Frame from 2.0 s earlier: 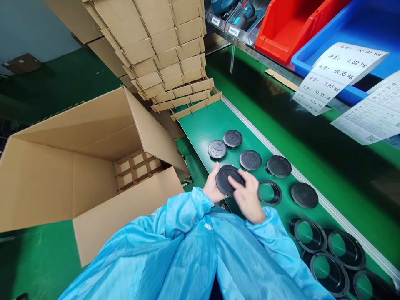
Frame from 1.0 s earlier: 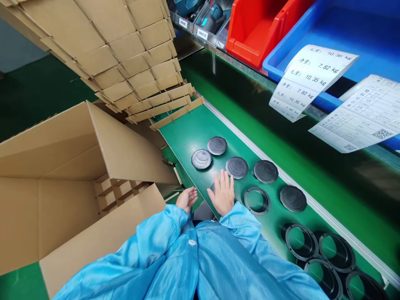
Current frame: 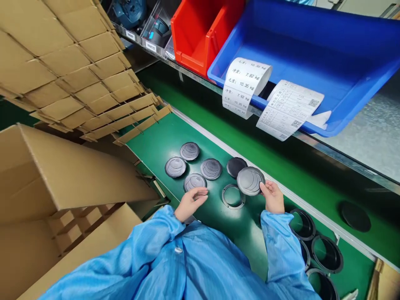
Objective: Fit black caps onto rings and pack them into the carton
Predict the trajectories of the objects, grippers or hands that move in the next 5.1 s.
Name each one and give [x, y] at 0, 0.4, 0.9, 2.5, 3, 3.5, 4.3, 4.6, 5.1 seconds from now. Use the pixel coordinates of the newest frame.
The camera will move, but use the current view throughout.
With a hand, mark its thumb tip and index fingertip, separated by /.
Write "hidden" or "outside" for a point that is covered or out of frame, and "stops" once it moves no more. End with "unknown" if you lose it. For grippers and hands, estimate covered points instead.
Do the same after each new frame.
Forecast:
black round cap: [195, 184] [195, 184] [195, 184] [195, 184] [199, 188] [85, 274] [93, 192] [98, 192] [98, 194]
black round cap: [251, 181] [195, 198] [189, 216] [231, 196] [226, 207] [162, 192] [109, 180] [117, 180] [114, 181]
black plastic ring: [233, 197] [233, 197] [233, 197] hidden hidden hidden [113, 180] hidden hidden
left hand: [209, 198]/[209, 190] [187, 187]/[198, 176] [180, 191]/[199, 189] [194, 198]/[197, 204] [208, 204]/[204, 177] [73, 298]/[121, 232] [104, 196]/[94, 185] [110, 192]/[101, 185] [105, 194]/[105, 187]
right hand: [262, 182]/[264, 183] [206, 207]/[207, 209] [199, 206]/[193, 206] [224, 197]/[238, 183] [221, 210]/[229, 190] unknown

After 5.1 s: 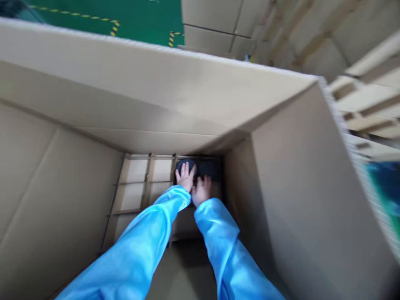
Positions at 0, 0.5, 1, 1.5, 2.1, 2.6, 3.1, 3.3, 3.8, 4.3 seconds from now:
black round cap: [354, 286] [354, 286] [370, 297] [185, 295] [134, 172] stops
black round cap: outside outside outside [258, 242] [162, 170] [158, 172] [163, 170] stops
black round cap: [378, 271] [378, 271] [378, 271] [378, 271] [378, 271] [378, 271] [378, 271] [378, 271] [389, 289] outside
left hand: [192, 178]/[194, 167] outside outside/[389, 294] outside/[193, 256] [146, 179]/[135, 162] [145, 176]/[141, 166] outside outside outside unknown

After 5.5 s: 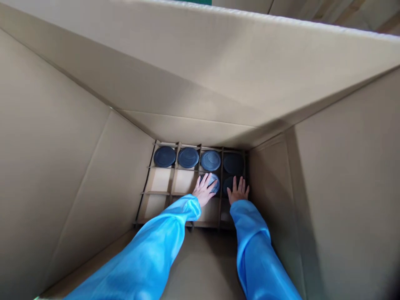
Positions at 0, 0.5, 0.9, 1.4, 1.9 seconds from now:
left hand: [213, 193]/[217, 181] [220, 204]/[216, 193] unknown
right hand: [230, 188]/[235, 177] outside/[207, 298] outside unknown

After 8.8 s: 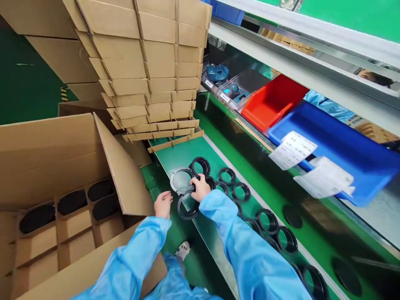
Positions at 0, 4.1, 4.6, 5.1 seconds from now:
black round cap: hidden [287, 202] [287, 202] [278, 211]
bunch of black plastic rings: [191, 187] [206, 166] stops
left hand: [174, 192]/[173, 192] [296, 285]/[283, 271] [275, 261]/[270, 258] [252, 213]/[245, 215]
right hand: [195, 196]/[192, 187] outside [320, 245]/[317, 244] [285, 193]/[282, 196]

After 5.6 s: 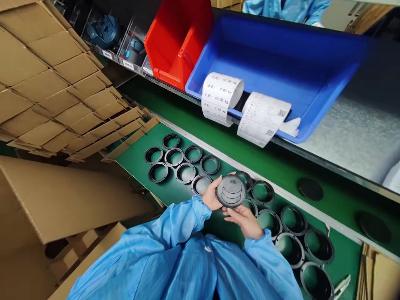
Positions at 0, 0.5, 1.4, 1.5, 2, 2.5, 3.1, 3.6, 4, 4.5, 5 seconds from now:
black round cap: [231, 191] [241, 233] [246, 250] [244, 239] [247, 234] [248, 239] [246, 238] [240, 232] [240, 233] [244, 235] [238, 227]
left hand: [222, 176]/[235, 174] [245, 235]/[256, 227] [245, 268]/[263, 249] [240, 259]/[261, 240] [247, 241]/[262, 230] [247, 238]/[265, 236] [245, 231]/[265, 232] [238, 225]/[258, 229] [240, 228]/[260, 231] [246, 234]/[262, 234] [237, 223]/[255, 227]
right hand: [230, 209]/[227, 209] [255, 230]/[250, 216] [294, 261]/[285, 233] [305, 263]/[293, 237] [287, 270]/[302, 249] [294, 252]/[309, 236] [256, 299]/[245, 287] [271, 269]/[258, 251] [269, 268]/[257, 248] [254, 265]/[254, 239] [264, 260]/[253, 242]

